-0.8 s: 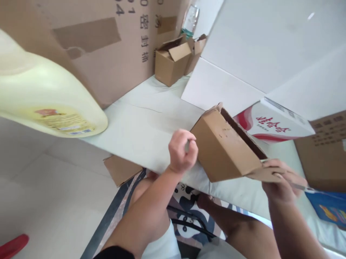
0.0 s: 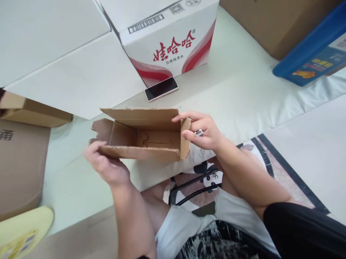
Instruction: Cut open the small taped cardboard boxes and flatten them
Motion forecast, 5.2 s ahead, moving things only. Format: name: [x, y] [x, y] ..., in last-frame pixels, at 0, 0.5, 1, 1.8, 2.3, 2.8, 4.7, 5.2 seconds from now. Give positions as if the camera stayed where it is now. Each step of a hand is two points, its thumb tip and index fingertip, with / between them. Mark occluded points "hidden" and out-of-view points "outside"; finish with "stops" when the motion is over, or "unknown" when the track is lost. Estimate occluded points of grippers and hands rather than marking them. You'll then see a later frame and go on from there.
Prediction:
small brown cardboard box: [143, 135] [146, 132] [145, 137] [148, 137] [145, 139] [148, 139] [139, 131] [145, 127]
white utility knife: [198, 133] [187, 131] [194, 128] [194, 115] [188, 114] [189, 115] [201, 117] [194, 128]
left hand: [102, 155]/[105, 146] [108, 161]/[97, 155] [124, 152]/[111, 138] [122, 150]/[124, 139] [113, 153]/[112, 139] [120, 155]/[112, 138] unknown
right hand: [179, 135]/[195, 144] [173, 137]/[181, 139] [175, 132]/[174, 116] [179, 120]/[176, 110] [177, 122]/[172, 119] [179, 122]/[173, 123] [183, 117]/[178, 121] [178, 134]/[169, 137]

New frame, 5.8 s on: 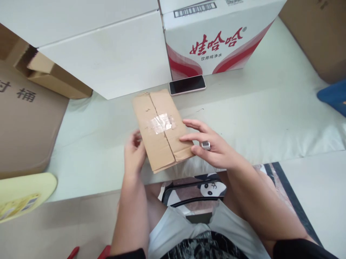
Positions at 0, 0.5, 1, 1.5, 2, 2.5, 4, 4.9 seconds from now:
small brown cardboard box: [162, 129] [165, 137] [185, 144] [183, 144] [183, 143] [183, 144] [184, 139] [184, 139]
white utility knife: [205, 145] [234, 125] [219, 137] [195, 153] [206, 148] [207, 149] [239, 126] [218, 121]
left hand: [149, 138]/[143, 131] [150, 151]/[156, 134] [170, 160]/[174, 142] [173, 160]/[176, 142] [173, 160]/[176, 143] [174, 160]/[176, 143] [153, 137]/[148, 127] [165, 155]/[158, 142]
right hand: [189, 151]/[177, 143] [221, 119]/[210, 126] [191, 132]/[197, 122] [189, 148]/[180, 138] [193, 140]/[194, 145] [187, 142]/[188, 142] [223, 118]/[222, 110] unknown

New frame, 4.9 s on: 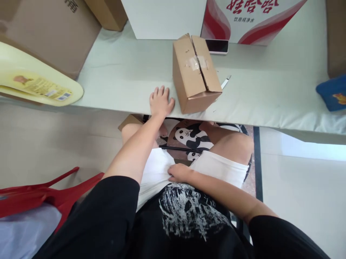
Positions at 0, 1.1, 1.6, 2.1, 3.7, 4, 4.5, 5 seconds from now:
small brown cardboard box: [195, 73] [195, 73] [195, 73] [195, 73] [197, 62] [200, 60] [197, 61] [186, 56]

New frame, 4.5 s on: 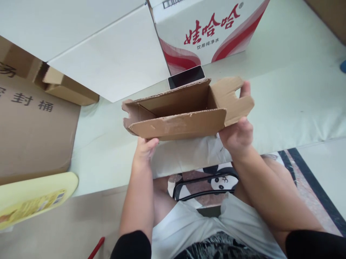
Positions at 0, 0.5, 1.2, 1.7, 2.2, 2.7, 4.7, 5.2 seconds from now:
small brown cardboard box: [181, 112] [167, 114] [183, 116] [180, 113] [181, 105] [183, 103] hidden [169, 110]
left hand: [154, 140]/[151, 125] [129, 134]/[136, 121] [141, 122]/[152, 122] [135, 121]/[149, 120] [139, 118]/[152, 117] [141, 117]/[154, 117] unknown
right hand: [239, 117]/[240, 79] [227, 118]/[210, 102] [210, 123]/[216, 104] [226, 122]/[230, 112] [192, 148]/[193, 139] [198, 141]/[203, 137] [216, 123]/[219, 115] [219, 119]/[219, 112]

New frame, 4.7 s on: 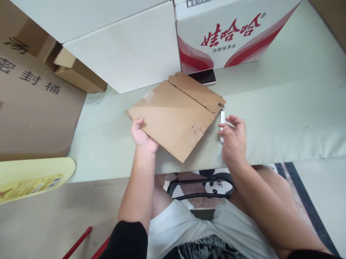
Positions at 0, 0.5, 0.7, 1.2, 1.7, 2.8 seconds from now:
small brown cardboard box: hidden [177, 108] [180, 107] [183, 110] [217, 103] [229, 59]
right hand: [223, 127]/[226, 119] [226, 124]/[226, 116] [224, 124]/[226, 121] [212, 131]/[209, 123] [274, 121]/[229, 103] [224, 120]/[225, 117]

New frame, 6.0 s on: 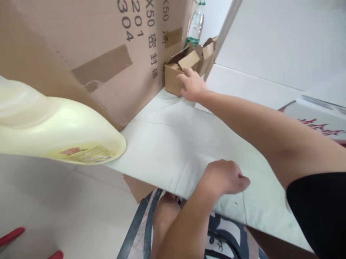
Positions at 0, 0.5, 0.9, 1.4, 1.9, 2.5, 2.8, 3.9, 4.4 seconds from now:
small brown cardboard box: [181, 72] [185, 74] [194, 108] [267, 175] [271, 167] [275, 167] [292, 171] [297, 172] [281, 172]
left hand: [240, 184]/[232, 183] [227, 173]/[216, 174] [164, 135]/[161, 156] [238, 138]/[229, 141] [243, 142]/[225, 144] [236, 143]/[228, 145] [244, 143]/[234, 144] [251, 142]/[235, 144] [254, 143]/[236, 143]
right hand: [180, 91]/[175, 80] [179, 83]/[182, 77] [205, 127]/[206, 105] [284, 197]/[286, 182] [283, 194]/[273, 189] [288, 196]/[287, 185] [314, 204]/[309, 201] [294, 193]/outside [287, 197]/[287, 184]

